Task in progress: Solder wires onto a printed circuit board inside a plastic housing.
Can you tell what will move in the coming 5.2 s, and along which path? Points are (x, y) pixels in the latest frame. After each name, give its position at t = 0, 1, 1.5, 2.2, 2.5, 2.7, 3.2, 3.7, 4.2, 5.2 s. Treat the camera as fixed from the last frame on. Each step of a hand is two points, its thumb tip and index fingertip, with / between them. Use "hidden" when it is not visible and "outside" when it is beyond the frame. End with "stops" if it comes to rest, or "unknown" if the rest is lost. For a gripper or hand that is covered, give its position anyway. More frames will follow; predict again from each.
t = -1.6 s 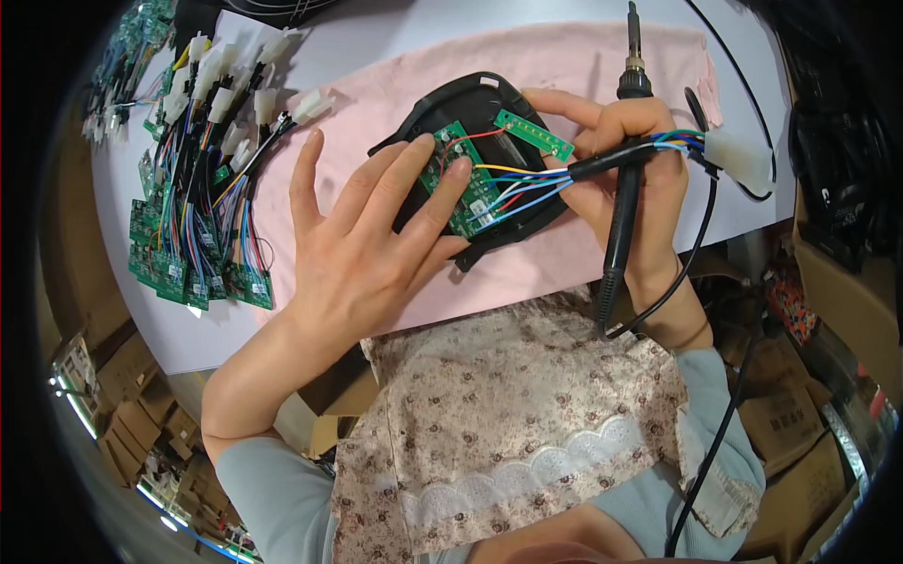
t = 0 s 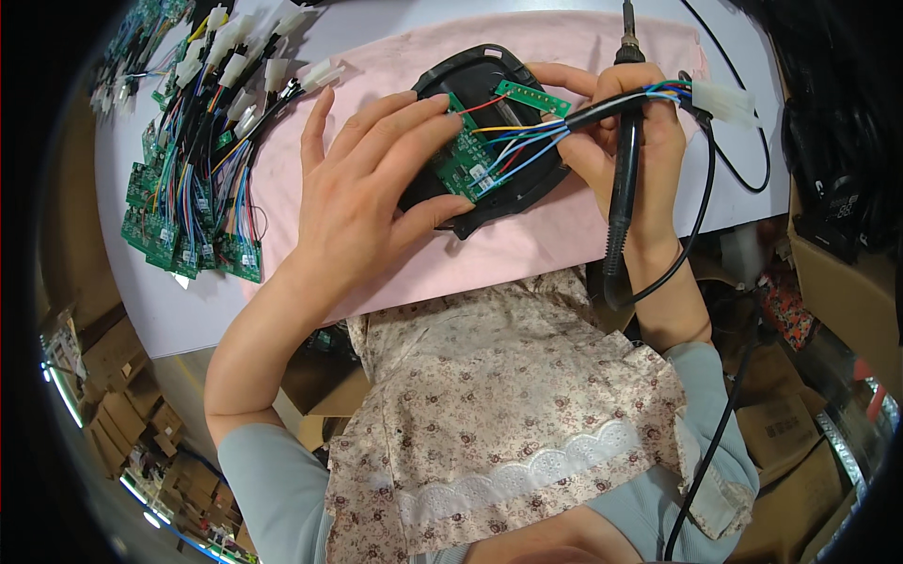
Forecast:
black soldering iron: (629, 141) (739, 150) (811, 128) (635, 33) (634, 61) (631, 63) (622, 61) (621, 63) (621, 64) (668, 173)
black plastic housing: (483, 138) (487, 143) (489, 144) (497, 146) (494, 152) stops
green circuit board with wire harness: (463, 152) (459, 151) (471, 155) (476, 162) stops
left hand: (449, 200)/(451, 123) (436, 216)/(474, 159) (448, 245)/(492, 200) (460, 263)/(496, 217) (459, 267)/(492, 217) (455, 268)/(492, 223) (452, 269)/(492, 223) (450, 272)/(488, 226) (447, 273)/(489, 225) (455, 272)/(486, 229)
right hand: (555, 133)/(587, 89) (630, 117)/(695, 130) (878, 293)/(818, 84) (580, 9)/(626, 31) (586, 25)/(627, 57) (580, 31)/(627, 61) (565, 38)/(614, 63) (561, 37)/(614, 64) (563, 39)/(614, 64) (630, 136)/(662, 149)

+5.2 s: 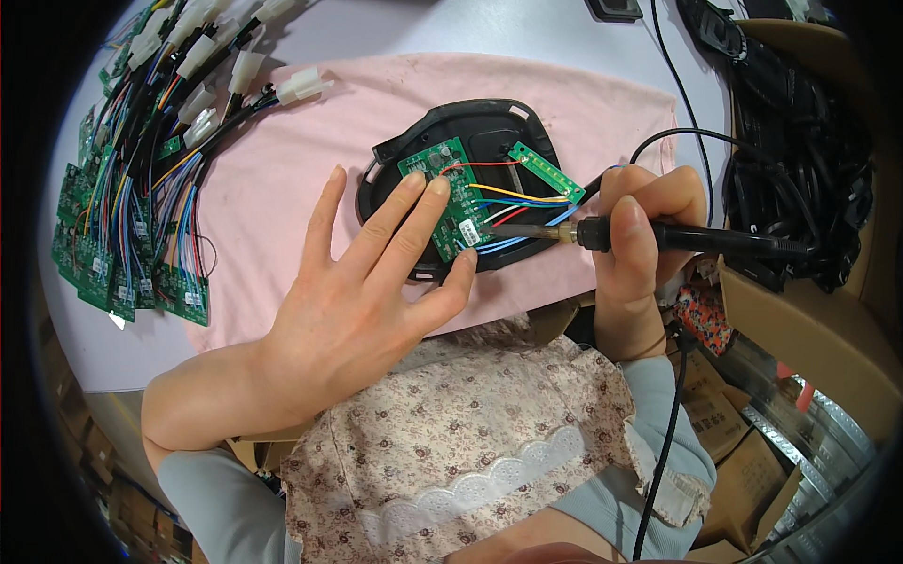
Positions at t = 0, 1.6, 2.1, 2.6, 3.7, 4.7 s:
black soldering iron: (642, 235) (637, 239) (638, 241) (637, 238) (641, 236) (604, 262)
right hand: (619, 204)/(635, 210) (588, 209)/(617, 222) (609, 212)/(630, 218) (588, 205)/(616, 217) (611, 202)/(633, 213) (546, 227)/(588, 235)

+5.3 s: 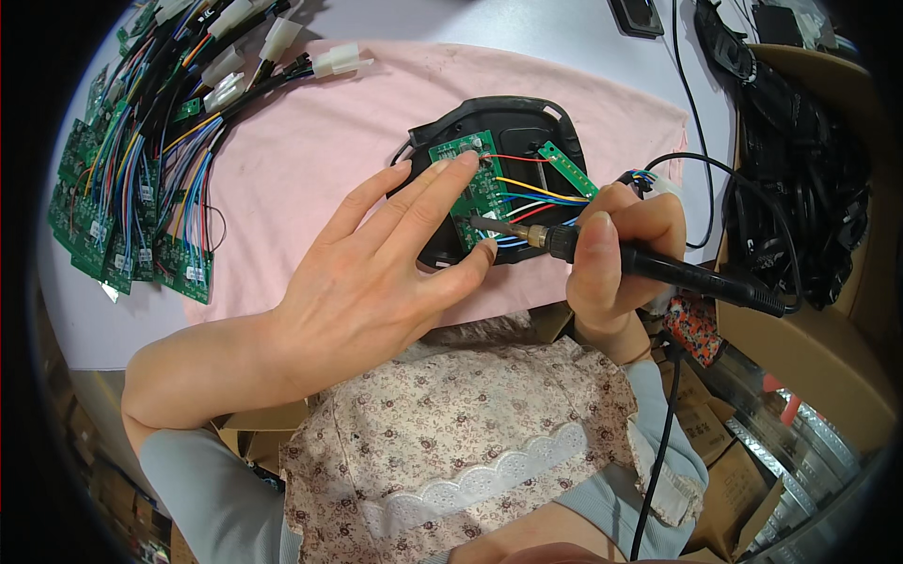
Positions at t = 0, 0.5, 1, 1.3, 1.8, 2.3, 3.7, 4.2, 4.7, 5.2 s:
black soldering iron: (621, 258) (621, 254) (620, 253) (620, 256) (657, 254) (646, 255) (696, 215) (665, 176) (648, 295) (610, 186)
black plastic housing: (494, 179) (492, 178) (492, 178) (493, 178) (487, 178) (481, 178) (495, 168) (493, 166) (494, 153) (488, 177)
green circuit board with wire harness: (473, 189) (471, 187) (471, 187) (471, 187) (470, 186) (463, 186) (475, 185) (472, 179) (494, 184) (466, 183)
narrow LED strip board: (569, 171) (569, 171) (569, 171) (569, 171) (569, 171) (569, 171) (569, 171) (569, 171) (569, 171) (552, 163)
right hand: (567, 222)/(605, 233) (566, 218)/(604, 232) (565, 215)/(602, 229) (566, 218)/(602, 232) (634, 216)/(647, 229) (614, 216)/(632, 231) (693, 172)/(719, 178) (636, 174)/(650, 163) (547, 364)/(612, 322) (540, 172)/(589, 164)

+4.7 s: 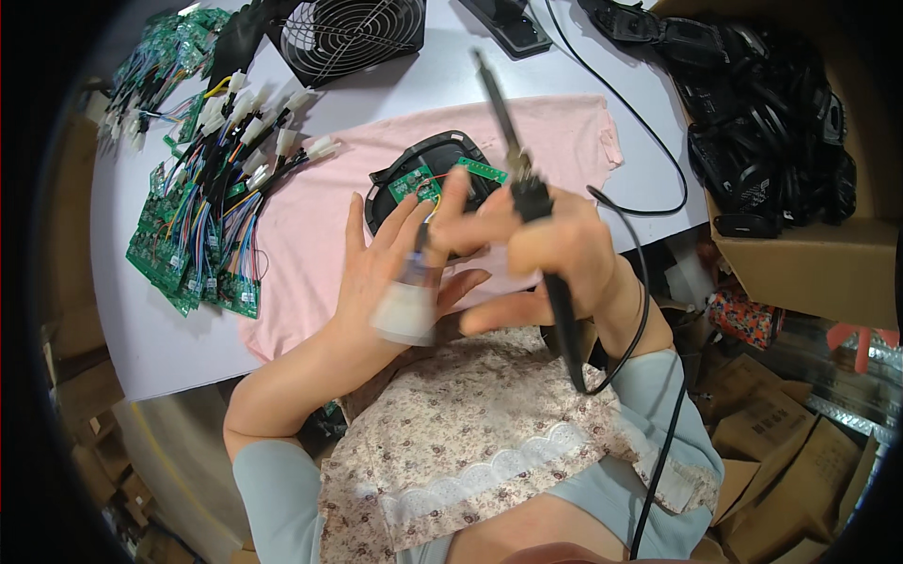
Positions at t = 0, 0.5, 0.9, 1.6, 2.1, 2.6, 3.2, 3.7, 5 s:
black soldering iron: (538, 226) (525, 176) (523, 182) (520, 174) (522, 176) (518, 178) (585, 147) (596, 140) (568, 164)
black plastic housing: (435, 183) (428, 198) (425, 189) (430, 201) (431, 202) (424, 203) (426, 206) stops
narrow LED strip board: (481, 169) (474, 176) (455, 201) (429, 176) (432, 178) (445, 194) (450, 197) (455, 197) (460, 195)
left hand: (469, 286)/(476, 207) (403, 256)/(405, 208) (435, 224)/(427, 183) (419, 203)/(421, 184) (425, 208)/(427, 188) (446, 227)/(444, 193) (445, 268)/(441, 221) (439, 249)/(450, 215) (452, 251)/(453, 221)
right hand: (480, 308)/(504, 250) (470, 186)/(499, 166) (456, 210)/(488, 185) (465, 199)/(496, 168) (464, 203)/(493, 174) (464, 204)/(483, 166) (575, 155)/(557, 127) (654, 144)/(584, 113) (546, 141)/(576, 156)

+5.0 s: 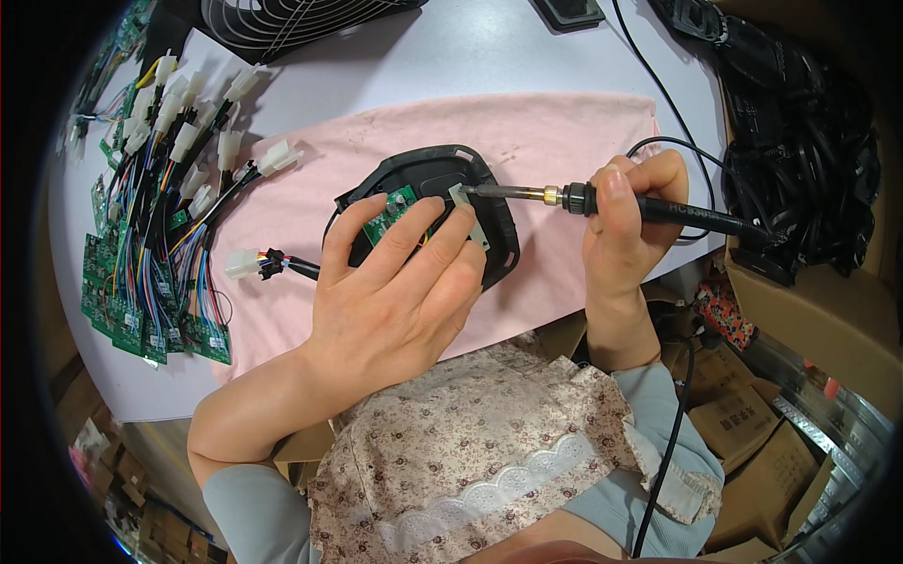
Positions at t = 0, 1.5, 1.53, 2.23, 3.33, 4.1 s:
black soldering iron: (621, 206) (620, 207) (620, 208) (622, 207) (615, 278) (613, 279)
left hand: (457, 288)/(460, 256) (457, 287)/(460, 254) (457, 287)/(460, 255) (456, 286)/(460, 254) (437, 277)/(454, 250) (435, 279)/(454, 252)
right hand: (598, 170)/(630, 193) (598, 171)/(628, 194) (598, 171)/(628, 194) (601, 170)/(628, 196) (611, 254)/(634, 259) (614, 257)/(635, 263)

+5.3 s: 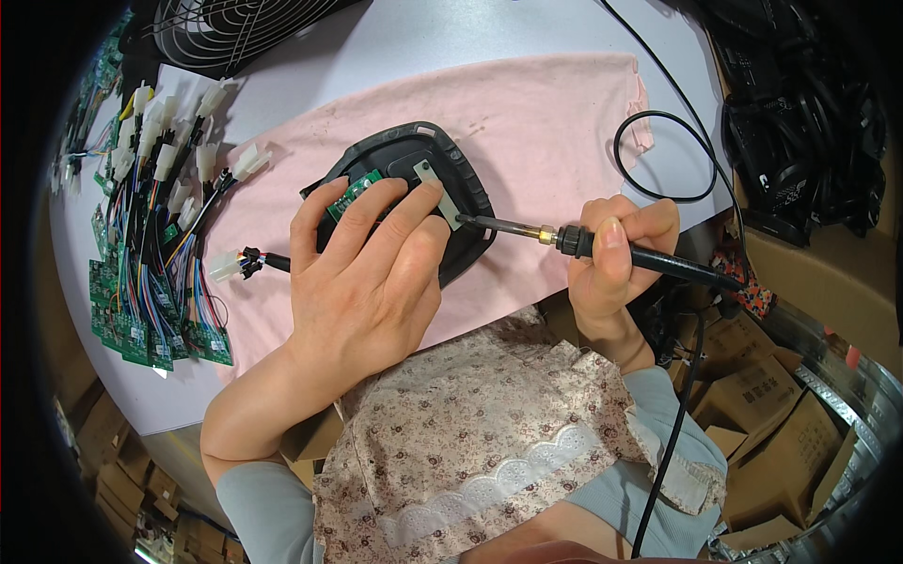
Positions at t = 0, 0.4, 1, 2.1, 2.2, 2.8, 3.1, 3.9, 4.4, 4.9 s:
black soldering iron: (604, 248) (603, 251) (626, 220) (579, 176) (570, 172) (550, 138) (543, 110) (667, 71) (743, 97) (608, 154)
black plastic housing: (408, 203) (410, 206) (411, 221) (260, 449) (306, 419) hidden hidden hidden hidden hidden
green circuit board with wire harness: (358, 197) (361, 200) (392, 231) (266, 452) (308, 420) hidden hidden hidden hidden hidden
black plastic housing: hidden hidden hidden hidden hidden outside outside outside (680, 20) (448, 132)
left hand: (416, 265)/(429, 234) (411, 264)/(429, 240) (367, 209)/(372, 159) (264, 442)/(257, 434) (300, 433)/(298, 429) (122, 305)/(83, 238) (314, 162)/(310, 53) (402, 249)/(392, 170) (147, 315)/(95, 286) (167, 332)/(100, 292)
right hand: (605, 222)/(624, 229) (599, 229)/(625, 230) (645, 217)/(643, 207) (530, 189)/(539, 166) (523, 188)/(532, 161) (506, 170)/(516, 138) (515, 146)/(520, 111) outside (692, 71)/(717, 67) (552, 166)/(558, 160)

